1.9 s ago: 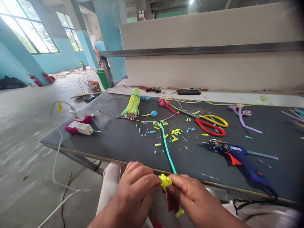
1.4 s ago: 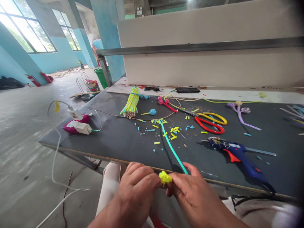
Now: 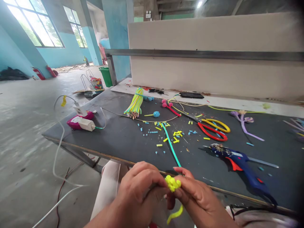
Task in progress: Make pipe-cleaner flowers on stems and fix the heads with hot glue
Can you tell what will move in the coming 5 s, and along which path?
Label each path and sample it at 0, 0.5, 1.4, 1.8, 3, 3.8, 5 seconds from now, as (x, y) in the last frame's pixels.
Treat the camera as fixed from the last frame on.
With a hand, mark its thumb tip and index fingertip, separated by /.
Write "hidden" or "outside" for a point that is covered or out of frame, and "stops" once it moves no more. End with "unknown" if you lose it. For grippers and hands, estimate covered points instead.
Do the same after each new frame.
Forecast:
yellow pipe-cleaner flower: (172, 184) (171, 189) (173, 191) (170, 210) (172, 221) outside (169, 227)
left hand: (164, 183)/(166, 189) (162, 192)/(162, 197) (162, 182)/(164, 192) (156, 196)/(168, 210) (167, 208)/(172, 215) (163, 223)/outside (160, 214)/outside
right hand: (170, 188)/(171, 206) (173, 193)/(172, 204) (173, 195)/outside (170, 207)/outside (168, 212)/outside outside outside

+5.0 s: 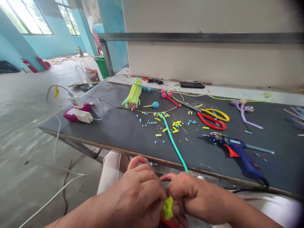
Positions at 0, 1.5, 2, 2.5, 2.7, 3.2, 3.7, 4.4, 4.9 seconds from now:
yellow pipe-cleaner flower: (168, 208) (165, 218) (168, 207) (167, 211) (167, 207) (167, 167) (170, 170) (179, 171) (167, 167)
left hand: (159, 197)/(163, 210) (155, 210)/(159, 220) (164, 201)/(163, 207) (163, 205)/(162, 212) (160, 195)/(162, 204) (170, 178)/(167, 163) (168, 176)/(166, 164) (181, 194)/(180, 160) (171, 178)/(172, 163)
right hand: (184, 211)/outside (170, 218)/outside (163, 209)/outside (168, 213)/outside (167, 204)/outside (162, 173)/(165, 182) (178, 178)/(162, 182) (174, 175)/(167, 181) (172, 174)/(163, 173)

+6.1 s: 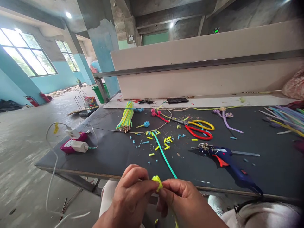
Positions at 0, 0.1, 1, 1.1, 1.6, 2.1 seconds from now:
yellow pipe-cleaner flower: (157, 184) (158, 183) (158, 189) (157, 193) (147, 177) (158, 188)
left hand: (150, 184)/(160, 185) (147, 184)/(158, 180) (164, 198)/(168, 211) (165, 201)/(168, 210) (150, 184)/(155, 190) (162, 200)/(165, 200)
right hand: (156, 188)/(156, 205) (158, 185)/(157, 203) (159, 190)/(158, 206) (158, 192)/(157, 207) (161, 183)/(162, 190) (165, 190)/(163, 195)

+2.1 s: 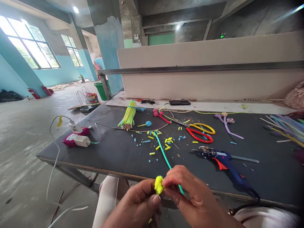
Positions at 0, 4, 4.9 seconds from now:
yellow pipe-cleaner flower: (159, 185) (163, 172) (163, 174)
blue hot glue gun: (225, 161) hidden (213, 188)
left hand: (164, 196)/(165, 197) (166, 178)/(163, 188) (165, 179)/(165, 187)

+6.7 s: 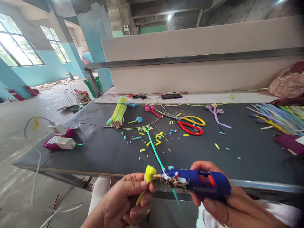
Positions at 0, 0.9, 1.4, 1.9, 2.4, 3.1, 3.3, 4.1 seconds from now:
yellow pipe-cleaner flower: (150, 174) (152, 173) (165, 181) (165, 183) (161, 182) (163, 186) (163, 186) (156, 190)
blue hot glue gun: (199, 183) (217, 146) (221, 150) stops
left hand: (147, 183)/(151, 189) (154, 179)/(150, 190) (169, 187)/(162, 201) (169, 195)/(166, 207) (161, 186)/(163, 202) (161, 189)/(166, 204) (161, 192)/(165, 205) (155, 191)/(159, 201)
right hand: (202, 198)/(189, 174) (215, 139)/(225, 149) (184, 186)/(173, 192) (179, 184)/(172, 192) (183, 180)/(177, 178) (174, 183)/(173, 191) (176, 185)/(171, 193) (159, 205)/(151, 177)

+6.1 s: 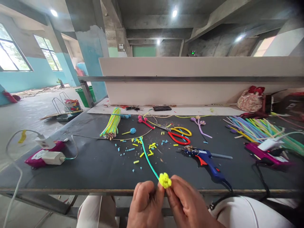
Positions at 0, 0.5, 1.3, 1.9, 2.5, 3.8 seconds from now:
yellow pipe-cleaner flower: (165, 181) (161, 181) (155, 182) (141, 167) (145, 174) (160, 189)
left hand: (157, 191)/(163, 190) (148, 190)/(156, 188) (159, 193)/(163, 205) (144, 172)/(140, 178) (144, 182)/(140, 185) (155, 187)/(151, 199)

